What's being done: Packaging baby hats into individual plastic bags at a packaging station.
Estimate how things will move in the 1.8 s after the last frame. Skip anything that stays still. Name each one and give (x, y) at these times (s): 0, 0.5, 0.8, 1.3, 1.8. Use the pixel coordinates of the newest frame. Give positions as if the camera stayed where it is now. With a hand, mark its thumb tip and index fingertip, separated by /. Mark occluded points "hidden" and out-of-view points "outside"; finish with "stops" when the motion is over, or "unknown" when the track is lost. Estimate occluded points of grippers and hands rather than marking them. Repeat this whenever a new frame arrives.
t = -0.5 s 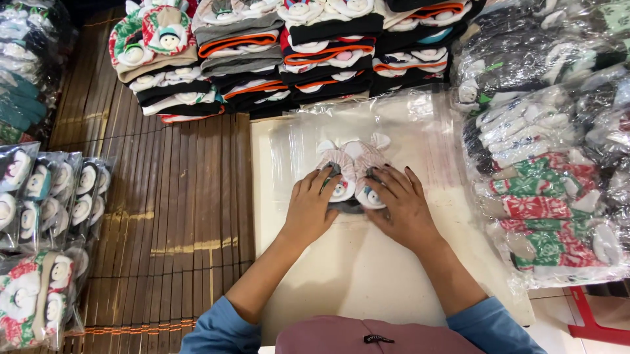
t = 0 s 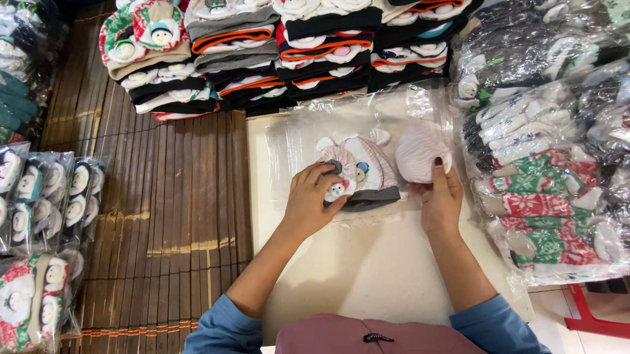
pink striped baby bootie with snowman face: (338, 175) (285, 153) stops
pink striped baby bootie: (422, 152) (426, 152) (431, 152) (431, 155) (359, 185)
left hand: (348, 201)/(342, 182) (309, 167)/(291, 146) (354, 207)/(353, 185) (353, 198)/(352, 188) (350, 176)/(347, 162)
right hand: (442, 159)/(430, 166) (435, 161)/(431, 161) (437, 163)/(435, 163) (433, 162)/(438, 162) (371, 207)/(358, 201)

